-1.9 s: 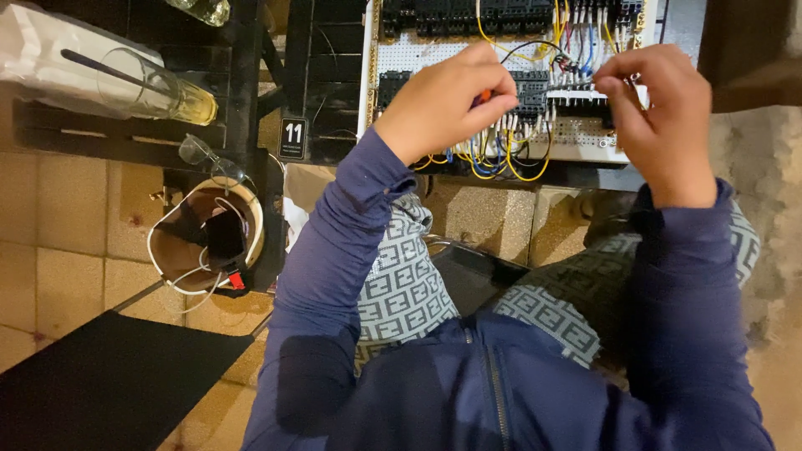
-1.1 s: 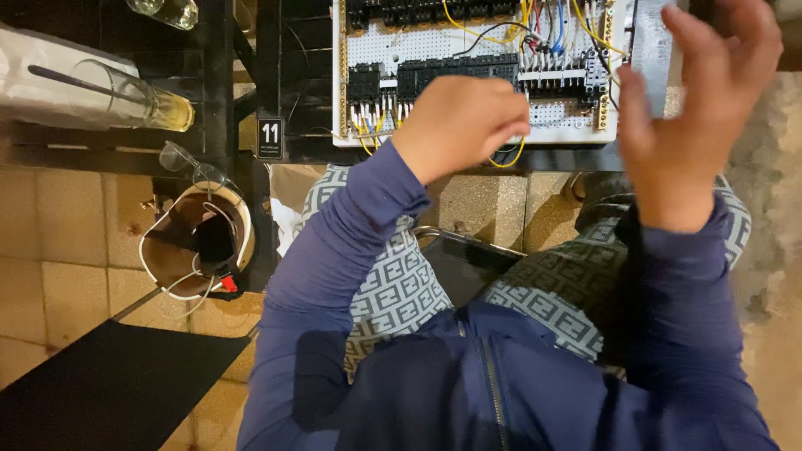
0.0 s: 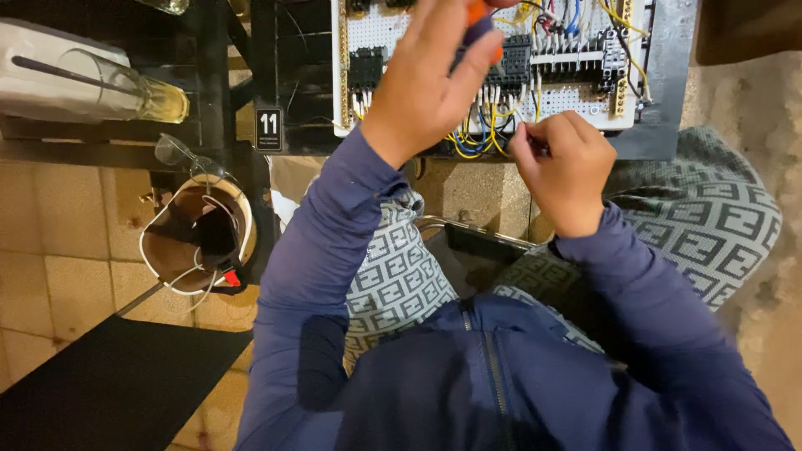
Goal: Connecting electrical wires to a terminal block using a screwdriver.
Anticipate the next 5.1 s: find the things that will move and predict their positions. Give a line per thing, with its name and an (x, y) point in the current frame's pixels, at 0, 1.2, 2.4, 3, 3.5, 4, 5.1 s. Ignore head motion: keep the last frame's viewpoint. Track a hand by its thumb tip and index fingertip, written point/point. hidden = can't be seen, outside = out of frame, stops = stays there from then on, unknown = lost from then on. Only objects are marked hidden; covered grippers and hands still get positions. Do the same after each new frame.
orange and blue screwdriver: (482, 31) hidden hidden hidden (531, 36) hidden hidden
left hand: (491, 37)/outside (533, 45)/(549, 19) (544, 45)/(560, 3) (568, 26)/(560, 5) (568, 25)/(554, 4) (560, 36)/outside unknown
right hand: (526, 123)/(537, 145) (518, 116)/(533, 137) (512, 117)/(525, 138) (505, 103)/(526, 132) (506, 107)/(524, 131) (515, 117)/(529, 138) (504, 106)/(529, 130)

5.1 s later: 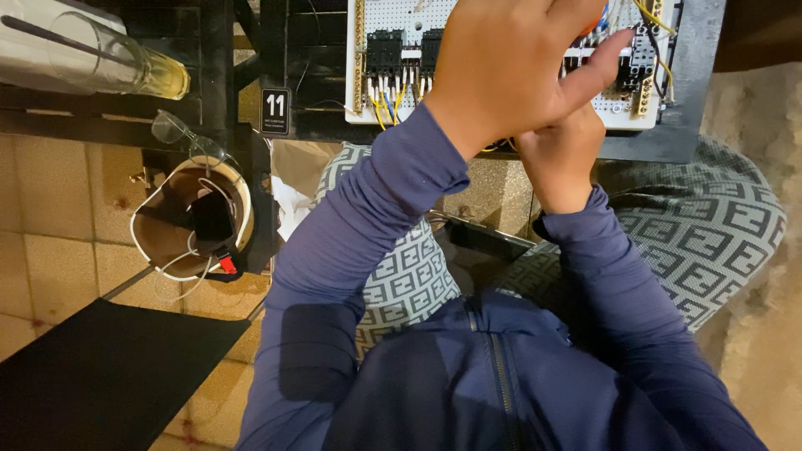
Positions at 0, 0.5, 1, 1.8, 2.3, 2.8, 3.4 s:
orange and blue screwdriver: hidden hidden (590, 11) (586, 4) outside (558, 29) hidden
right hand: (524, 100)/(549, 126) (530, 102)/(539, 109) (529, 95)/(542, 121) (520, 93)/(545, 121) (526, 95)/(545, 123) (525, 97)/(543, 119) (526, 98)/(541, 118)

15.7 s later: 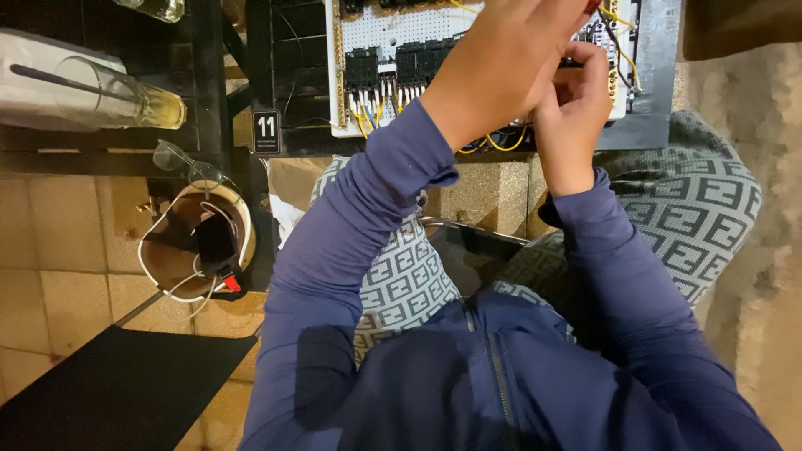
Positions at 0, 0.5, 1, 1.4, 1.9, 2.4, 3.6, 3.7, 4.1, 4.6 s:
orange and blue screwdriver: (590, 6) outside outside outside (498, 38) (456, 54) hidden hidden hidden (522, 82)
black wire with white ferrule: hidden (494, 7) outside outside (545, 15) outside (554, 25) (554, 28) (561, 37) (545, 44)
black looped jumper wire: hidden hidden (518, 120) (518, 120) (518, 120) (518, 120) (578, 94) (577, 97) (584, 105) (563, 112)
left hand: (553, 29)/outside (552, 45)/outside outside outside (545, 17)/(559, 14) outside (559, 51)/(564, 80) (559, 53)/(560, 82) (569, 64)/(551, 86) (546, 75)/(521, 95)
right hand: (542, 64)/(555, 58) (541, 67)/(553, 61) (531, 12)/(546, 8) outside (563, 22)/(573, 38) (603, 33)/(618, 46) (606, 50)/(601, 46) (598, 58)/(604, 50) (588, 66)/(606, 69) (560, 67)/(559, 55)

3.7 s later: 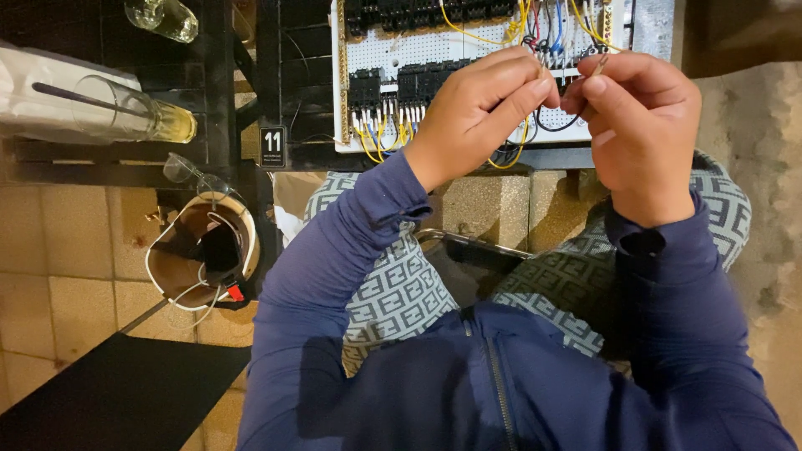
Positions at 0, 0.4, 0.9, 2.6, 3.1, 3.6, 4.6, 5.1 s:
orange and blue screwdriver: hidden hidden (514, 106) (496, 37) hidden hidden hidden hidden
black looped jumper wire: (556, 129) (563, 137) (545, 141) (497, 150) stops
left hand: (542, 84)/(547, 109) (554, 93)/(540, 112) (537, 99)/(513, 118) (508, 47)/(514, 19) (521, 68)/(557, 33) unknown
right hand: (589, 84)/(594, 76) (578, 91)/(596, 94) (551, 91)/(551, 80) (511, 113)/(548, 115) (516, 117)/(546, 120) (518, 121)/(553, 121) (521, 114)/(552, 121) (517, 119)/(531, 111)

